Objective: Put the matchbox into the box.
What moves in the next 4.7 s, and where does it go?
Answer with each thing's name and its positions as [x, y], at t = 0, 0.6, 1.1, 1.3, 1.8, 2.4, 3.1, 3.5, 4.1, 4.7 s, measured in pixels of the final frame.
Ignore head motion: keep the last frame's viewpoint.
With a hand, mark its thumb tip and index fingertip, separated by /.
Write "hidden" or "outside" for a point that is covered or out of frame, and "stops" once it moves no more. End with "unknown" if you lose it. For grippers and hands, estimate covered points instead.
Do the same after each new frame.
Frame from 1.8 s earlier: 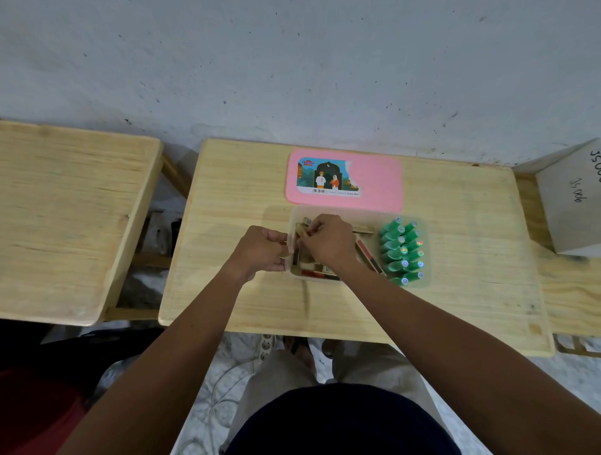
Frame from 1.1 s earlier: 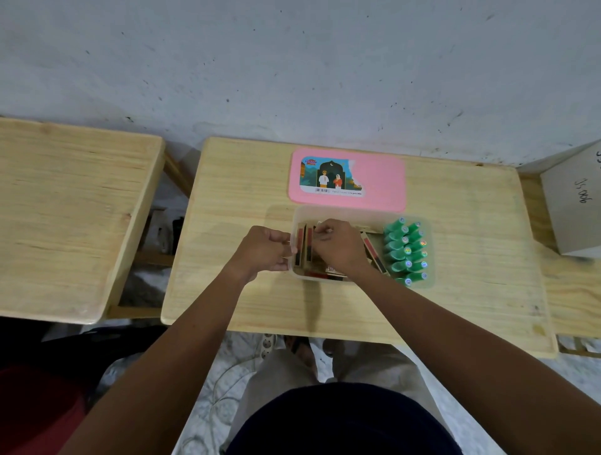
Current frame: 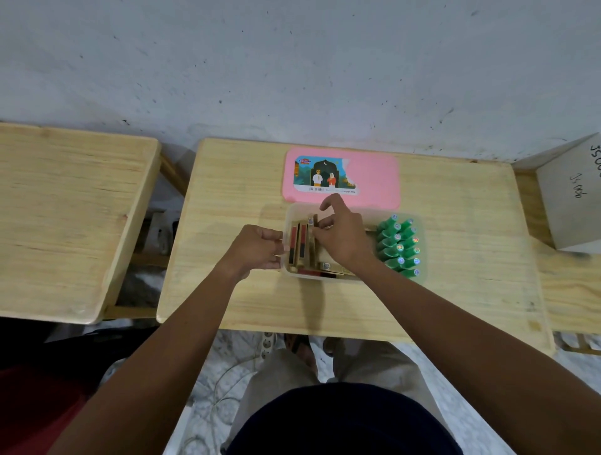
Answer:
slim gold, red and black matchbox: [317, 273] [312, 271] [316, 253] [332, 246] hidden hidden hidden hidden [331, 237] [336, 237]
slim gold, red and black matchbox: hidden hidden hidden hidden hidden hidden hidden hidden [343, 232] [362, 240]
left hand: [290, 248]/[292, 243] [291, 249]/[292, 243] [291, 248]/[292, 243] [290, 248]/[292, 243] [293, 247]/[293, 243] [292, 247]/[291, 242] [292, 248]/[293, 243] [285, 241]/[283, 215] [307, 235]/[310, 232] [328, 266]/[337, 263]
right hand: [314, 229]/[322, 213] [313, 271]/[305, 266] [309, 251]/[311, 253] [325, 233]/[333, 241] [307, 232]/[314, 218] [301, 247]/[312, 228] [313, 240]/[307, 224] [315, 240]/[313, 227] [346, 237]/[344, 231] [356, 237]/[359, 231]

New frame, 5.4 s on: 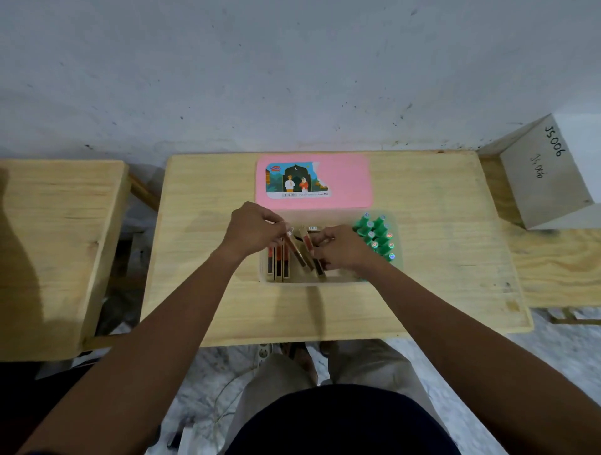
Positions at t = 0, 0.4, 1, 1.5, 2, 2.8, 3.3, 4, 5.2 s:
slim gold, red and black matchbox: [314, 254] [321, 257] [311, 255] [315, 265] [315, 265] [302, 249] [313, 245] [304, 257] hidden
slim gold, red and black matchbox: hidden hidden [312, 239] [309, 239] [313, 236] hidden hidden hidden [353, 221]
left hand: [290, 227]/[283, 226] [297, 236]/[294, 237] [293, 240]/[288, 242] [294, 242]/[283, 229] [297, 242]/[287, 234] [289, 239]/[285, 235] [293, 239]/[296, 241] [276, 240]/[283, 243] [321, 243]/[318, 236]
right hand: [311, 256]/[308, 250] [312, 250]/[314, 256] [314, 260]/[312, 258] [318, 241]/[321, 237] [319, 252]/[327, 249] [312, 250]/[311, 243] [322, 258]/[322, 253] [303, 244]/[309, 255] [356, 219]/[345, 216]

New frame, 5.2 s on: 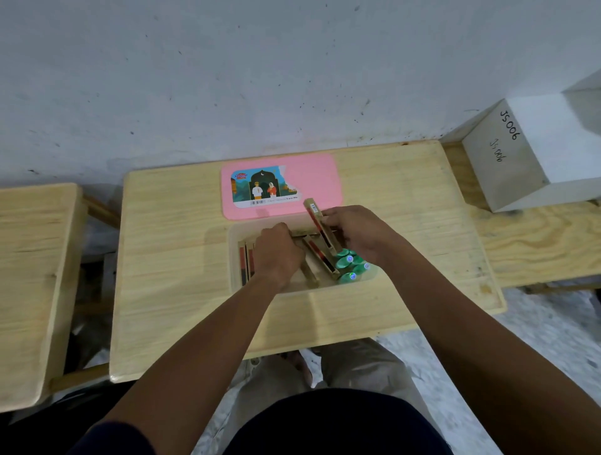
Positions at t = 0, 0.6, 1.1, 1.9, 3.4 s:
slim gold, red and black matchbox: [307, 270] [260, 243] [254, 253] [249, 268] [251, 268]
slim gold, red and black matchbox: [322, 225] [299, 231] [296, 241] [282, 263] [261, 268]
left hand: [294, 249]/[290, 242] [255, 222]/[267, 215] [251, 236]/[251, 224] [245, 244]/[248, 230] [231, 252]/[245, 229]
right hand: [325, 223]/[312, 221] [291, 229]/[282, 229] [295, 240]/[286, 239] [282, 261]/[281, 261] [255, 267]/[254, 271]

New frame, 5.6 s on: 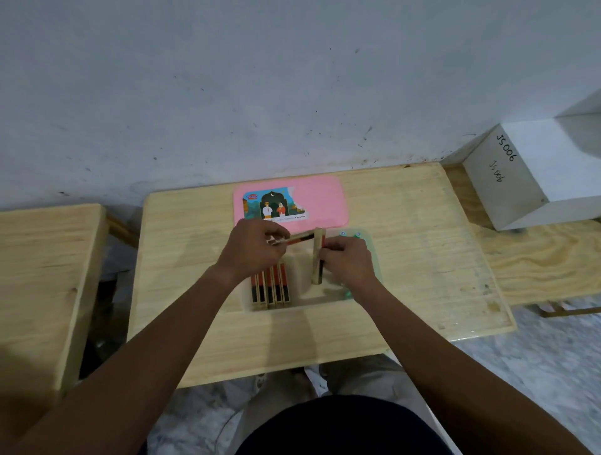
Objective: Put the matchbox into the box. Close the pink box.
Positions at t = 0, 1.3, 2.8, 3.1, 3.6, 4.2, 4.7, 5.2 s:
pink lid with picture sticker: [291, 203] [291, 203] [291, 203] [291, 203] [291, 203] [291, 196] [303, 220] [312, 278]
slim gold, red and black matchbox: [318, 256] [298, 272] [275, 282] [275, 282] [275, 282] [275, 282] [275, 282] hidden
slim gold, red and black matchbox: [293, 239] [273, 271] hidden hidden hidden hidden hidden hidden
left hand: [282, 244]/[289, 236] [267, 255]/[270, 243] [268, 243]/[271, 234] [260, 211]/[258, 204] [262, 211]/[240, 202] [240, 200]/[228, 197] [227, 231]/[241, 227] [231, 290]/[239, 274]
right hand: [320, 254]/[315, 247] [293, 273]/[301, 264] [290, 248]/[293, 244] [323, 202]/[322, 198] [334, 199]/[345, 187] [346, 190]/[339, 185] [370, 211]/[360, 209] [382, 268]/[375, 258]

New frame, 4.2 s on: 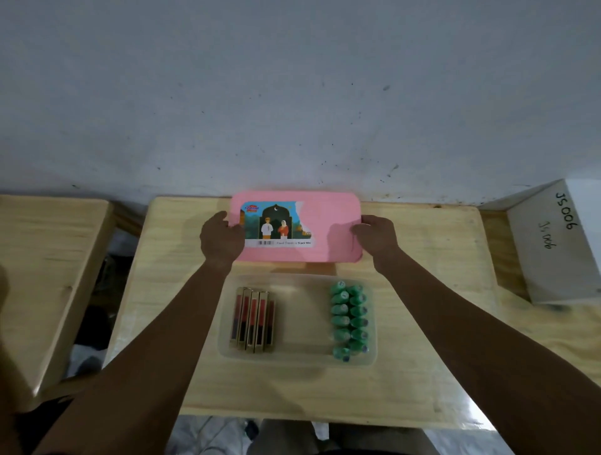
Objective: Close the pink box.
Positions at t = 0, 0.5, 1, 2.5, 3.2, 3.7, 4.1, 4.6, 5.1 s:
pink lid with picture sticker: [296, 227] [299, 266] [297, 332] [296, 315] [296, 316] [296, 316] stops
clear plastic box: [298, 319] [298, 319] [298, 319] [298, 319] [298, 319] [298, 319] [299, 323] [300, 328] [302, 334]
left hand: [239, 225]/[230, 217] [214, 266]/[231, 261] [207, 330]/[222, 310] [218, 314]/[226, 295] [220, 316]/[227, 303] [216, 319]/[230, 308] [217, 319]/[215, 287] [232, 309]/[230, 278] [229, 328]/[236, 322]
right hand: [358, 231]/[353, 222] [376, 271]/[367, 263] [377, 341]/[373, 323] [370, 331]/[355, 322] [376, 327]/[364, 311] [375, 316]/[363, 325] [376, 320]/[383, 302] [347, 308]/[357, 283] [363, 323]/[371, 316]

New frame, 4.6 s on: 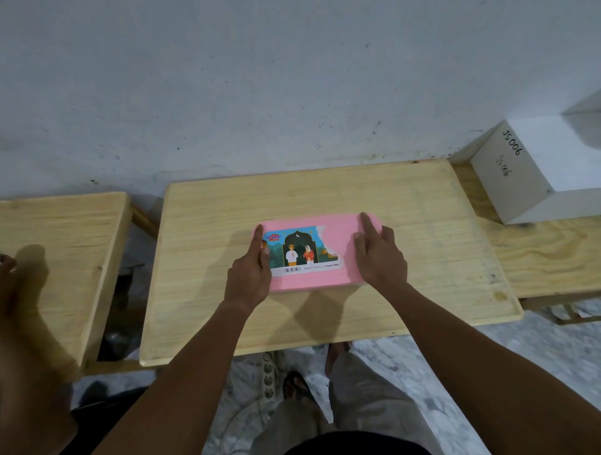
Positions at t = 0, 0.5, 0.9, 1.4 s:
pink lid with picture sticker: [319, 251] [320, 252] [324, 236] [333, 175]
clear plastic box: [321, 284] [321, 284] [324, 271] [332, 212]
left hand: [264, 247]/[259, 223] [265, 261]/[268, 259] [267, 244]/[274, 255] [284, 182]/[290, 189]
right hand: [361, 232]/[365, 214] [376, 243]/[380, 243] [377, 233]/[372, 243] [382, 168]/[379, 184]

